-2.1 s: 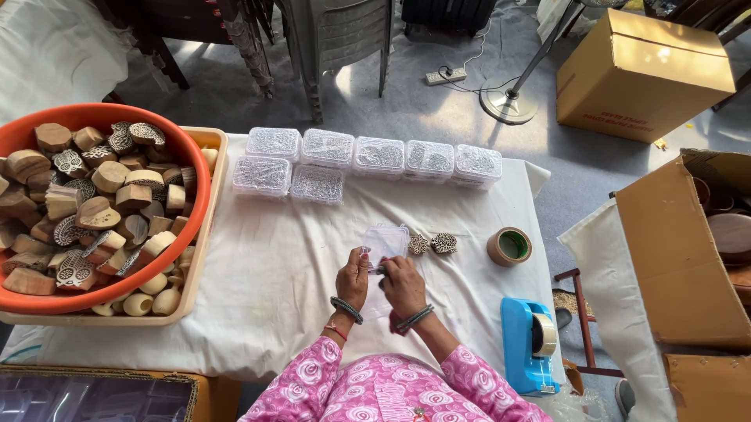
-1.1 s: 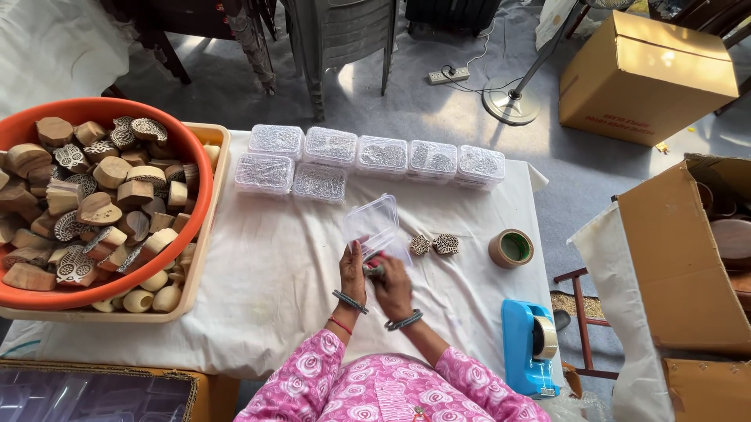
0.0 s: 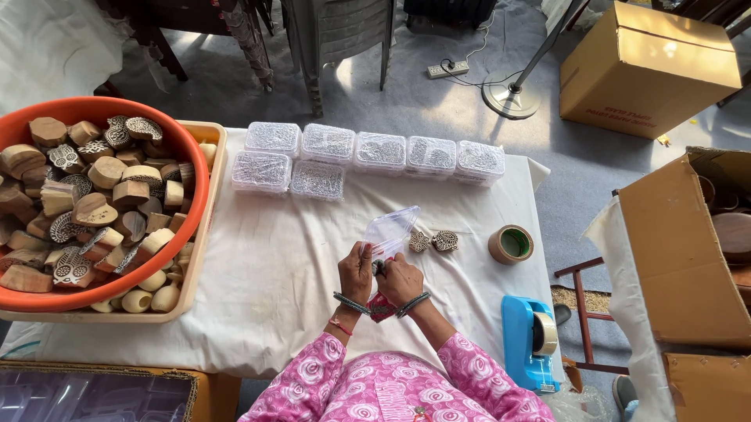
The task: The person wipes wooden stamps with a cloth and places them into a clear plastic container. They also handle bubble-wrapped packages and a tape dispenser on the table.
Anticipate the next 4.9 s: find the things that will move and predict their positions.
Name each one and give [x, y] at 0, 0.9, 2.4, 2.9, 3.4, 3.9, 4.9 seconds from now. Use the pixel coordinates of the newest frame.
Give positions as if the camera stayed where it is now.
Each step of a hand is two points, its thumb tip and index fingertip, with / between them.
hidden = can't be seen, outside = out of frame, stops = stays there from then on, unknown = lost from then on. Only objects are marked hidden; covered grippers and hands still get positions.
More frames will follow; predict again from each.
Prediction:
clear plastic hinged container: [388, 237] [346, 239] [376, 247] [382, 231] [370, 224] [394, 232] [354, 244]
red floral cloth: [380, 300] [395, 276] [399, 281] [379, 292] [386, 271] [384, 280] [392, 259]
left hand: [368, 243]/[373, 248] [319, 239]/[333, 239] [358, 235]/[362, 247] [360, 229]/[369, 238] [346, 233]/[361, 237] [371, 229]/[373, 241] [327, 253]/[345, 248]
right hand: [378, 272]/[387, 274] [396, 260]/[399, 248] [381, 289]/[376, 278] [380, 284]/[375, 275] [383, 260]/[385, 240] [382, 284]/[376, 278] [388, 272]/[386, 259]

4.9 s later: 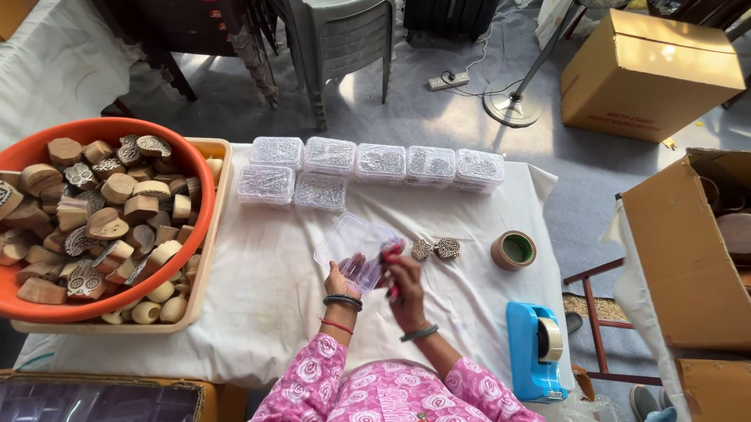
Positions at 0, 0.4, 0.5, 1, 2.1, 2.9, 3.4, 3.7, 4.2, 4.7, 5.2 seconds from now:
clear plastic hinged container: [357, 252] [374, 253] [380, 252] [362, 245] [372, 242] [382, 263] [390, 288] [381, 289] [388, 290] stops
red floral cloth: [392, 265] [406, 258] [401, 259] [380, 314] [394, 261] [435, 265] [406, 263] [389, 271] [397, 267] [388, 285] [408, 305]
left hand: [331, 261]/[349, 256] [345, 249]/[360, 253] [351, 247]/[366, 252] [331, 249]/[341, 243] [373, 268]/[376, 258] [360, 262]/[365, 254] [373, 270]/[366, 247] [367, 272]/[351, 246] [371, 271]/[345, 235] [384, 274]/[374, 234] [374, 271]/[367, 242]
right hand: [389, 278]/[386, 265] [418, 253]/[409, 241] [418, 252]/[407, 245] [393, 274]/[382, 277] [388, 276]/[386, 257] [448, 235]/[448, 230] [405, 265]/[400, 252] [386, 276]/[378, 258] [393, 274]/[388, 260] [384, 296]/[376, 283] [399, 334]/[393, 320]

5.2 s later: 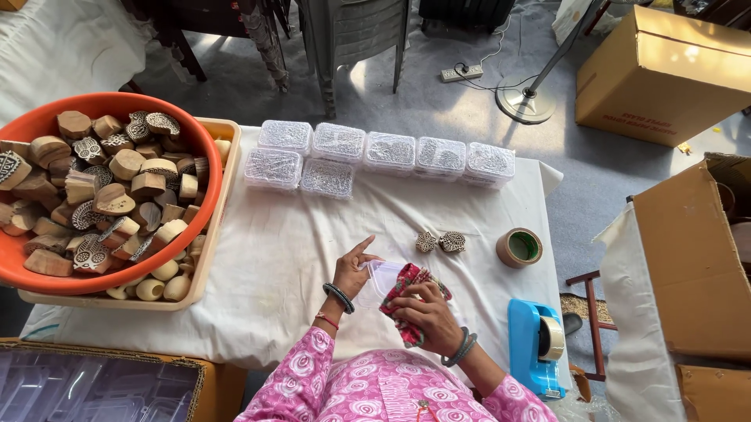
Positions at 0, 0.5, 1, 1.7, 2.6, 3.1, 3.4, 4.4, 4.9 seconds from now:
clear plastic hinged container: [392, 282] [384, 286] [383, 280] [390, 258] [391, 236] stops
red floral cloth: [411, 299] [438, 275] [415, 293] [426, 321] [429, 314] stops
round carved wooden stamp: [452, 241] [452, 241] [452, 241] [452, 241] [452, 241] hidden hidden [451, 240] [396, 244]
left hand: [377, 263]/[372, 234] [369, 266]/[373, 253] [366, 261]/[367, 250] [373, 249]/[365, 233] [375, 270]/[365, 244] stops
right hand: [400, 327]/[395, 313] [437, 274]/[436, 263] [420, 258]/[414, 249] [412, 267]/[414, 264] [416, 216]/[424, 224] [425, 224]/[432, 224] [427, 250]/[426, 221] [442, 248]/[460, 224] [390, 259]/[400, 223]

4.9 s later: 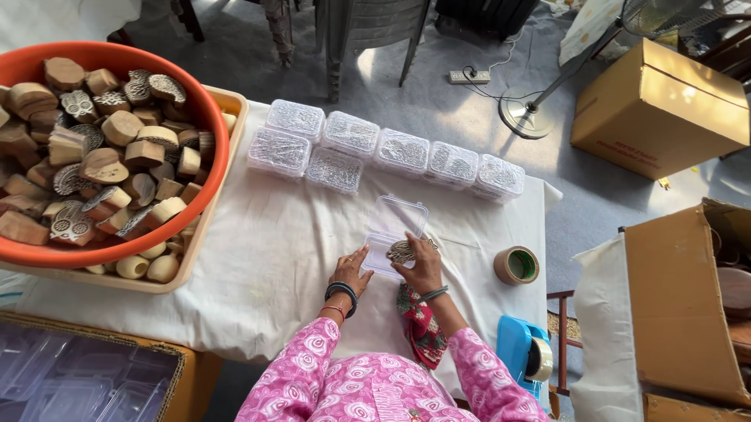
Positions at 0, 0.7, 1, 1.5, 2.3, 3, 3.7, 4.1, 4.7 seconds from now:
clear plastic hinged container: [394, 239] [394, 239] [394, 239] [394, 239] [394, 239] [394, 239] [393, 255] stops
round carved wooden stamp: [400, 251] [378, 248] stops
leaf-shaped carved wooden stamp: [431, 243] [431, 243] [431, 243] [431, 243] [432, 246] [402, 258] stops
right hand: [392, 266]/[407, 231] [397, 255]/[405, 237] [411, 254]/[417, 240] [377, 258]/[388, 248] [423, 257]/[435, 231] [414, 245]/[427, 227] [405, 276]/[410, 261] [406, 280]/[409, 263] [407, 287]/[408, 263]

